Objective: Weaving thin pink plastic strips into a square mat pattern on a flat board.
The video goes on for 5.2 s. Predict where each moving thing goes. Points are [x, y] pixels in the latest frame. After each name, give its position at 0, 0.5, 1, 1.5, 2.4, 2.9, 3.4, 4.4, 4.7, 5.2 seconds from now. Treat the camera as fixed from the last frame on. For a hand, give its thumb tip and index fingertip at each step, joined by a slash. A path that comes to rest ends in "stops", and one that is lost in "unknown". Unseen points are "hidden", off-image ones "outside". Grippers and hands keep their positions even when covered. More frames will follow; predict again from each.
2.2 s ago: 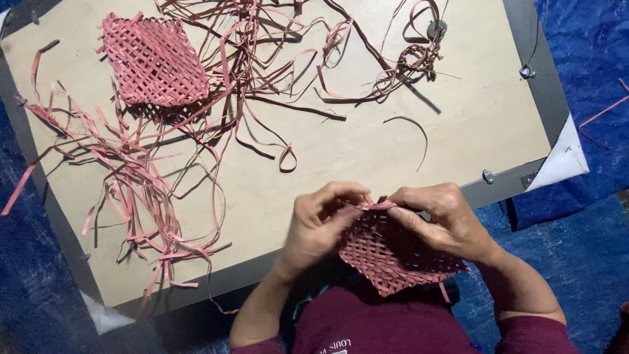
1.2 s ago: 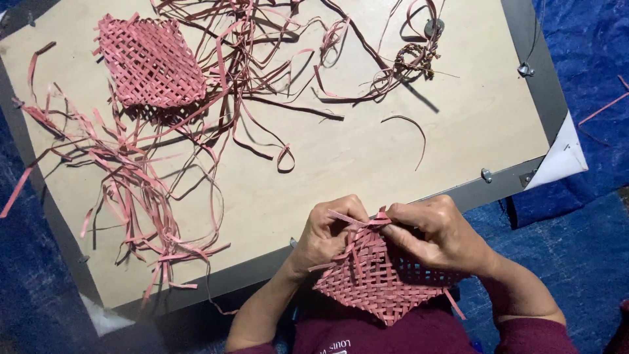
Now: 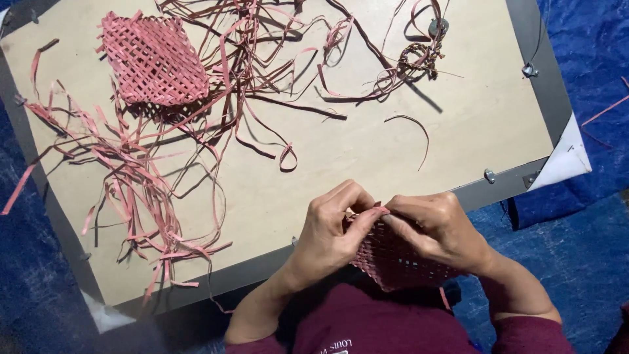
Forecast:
pink woven square mat: [395, 252] [396, 259] [402, 260] [406, 257] [406, 273] [404, 257] [400, 252] [381, 234] [383, 207] [337, 184]
left hand: [382, 209]/[374, 217] [366, 223]/[358, 169] [378, 223]/[378, 221] [377, 215]/[378, 215] [368, 202]/[369, 217] [357, 194]/[349, 177] [375, 211]/[363, 193] [347, 313]/[342, 300] [351, 252]/[358, 236] [353, 238]/[340, 223]
right hand: [387, 213]/[381, 223] [387, 214]/[383, 223] [385, 200]/[385, 206] [382, 192]/[388, 200] [380, 211]/[389, 218] [389, 210]/[391, 215] [385, 202]/[393, 209] [414, 262]/[421, 261] [398, 265]/[402, 269] [379, 278]/[383, 260]

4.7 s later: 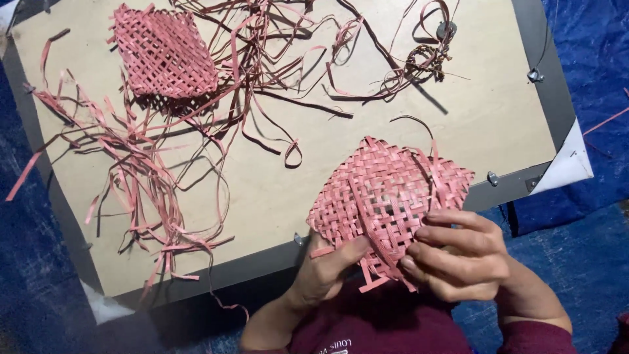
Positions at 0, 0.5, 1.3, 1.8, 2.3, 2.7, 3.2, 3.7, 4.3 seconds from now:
pink woven square mat: [385, 205] [340, 181] [334, 177] [336, 178] [352, 178] [348, 175] [352, 170] [359, 172] [362, 174]
left hand: [352, 249]/[360, 234] [355, 235]/[342, 220] [353, 228]/[361, 222] [350, 228]/[341, 207] [356, 233]/[347, 220] [353, 226]/[353, 215] [348, 211]/[353, 204] [353, 216]/[352, 224] [359, 217]/[366, 220]
right hand: [399, 261]/[403, 265] [381, 274]/[385, 256] [387, 243]/[395, 250] [378, 238]/[394, 251] [376, 234]/[395, 248] [379, 229]/[394, 242] [384, 255]/[399, 205] [387, 245]/[389, 227] [379, 242]/[383, 226]

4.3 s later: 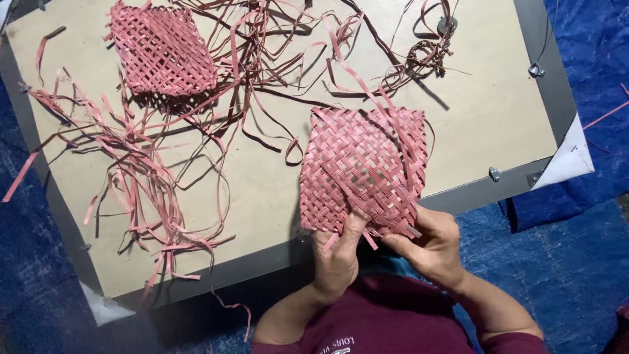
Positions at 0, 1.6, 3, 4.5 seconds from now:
pink woven square mat: [364, 171] [399, 211] [404, 226] [392, 192]
left hand: [360, 214]/[367, 217] [347, 253]/[369, 233] [368, 177]/[368, 203] [353, 183]/[343, 199]
right hand: [382, 239]/[385, 223] [437, 200]/[435, 191] [451, 185]/[428, 166] [433, 168]/[431, 172]

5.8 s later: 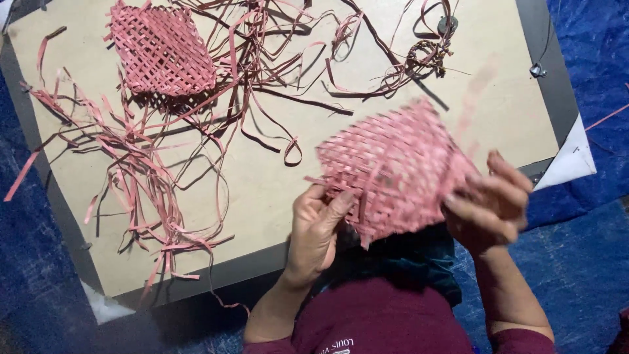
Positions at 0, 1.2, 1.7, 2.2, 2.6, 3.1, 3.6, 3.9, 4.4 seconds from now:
pink woven square mat: [395, 172] [370, 154] [367, 158] [359, 160] [366, 170] [360, 165] [361, 173] [407, 199] [383, 234]
left hand: [351, 194]/[353, 183] [380, 205]/[348, 170] [364, 208]/[344, 184] [350, 206]/[323, 214] [361, 205]/[333, 232] [354, 202]/[338, 220] [353, 206]/[329, 219] [310, 212]/[322, 182] [376, 198]/[371, 184]
right hand: [447, 205]/[458, 205] [374, 231]/[385, 239] [419, 194]/[401, 189] [413, 177]/[411, 167] [400, 191]/[403, 189] [424, 179]/[424, 163] [408, 191]/[399, 183] [460, 193]/[447, 175] [402, 210]/[391, 200]

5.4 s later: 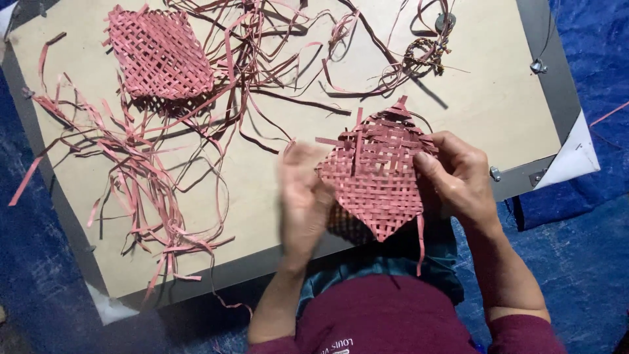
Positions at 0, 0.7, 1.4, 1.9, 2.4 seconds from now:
pink woven square mat: [381, 172] [360, 150] [295, 114] [349, 144] [355, 143]
left hand: [326, 188]/[291, 151] [344, 189]/[346, 194] [310, 171]/[312, 176] [351, 191]/[349, 207] [357, 183]/[363, 194]
right hand: [413, 155]/[407, 147] [411, 151]/[401, 127] [422, 141]/[396, 137] [413, 149]/[411, 169] [419, 146]/[418, 174]

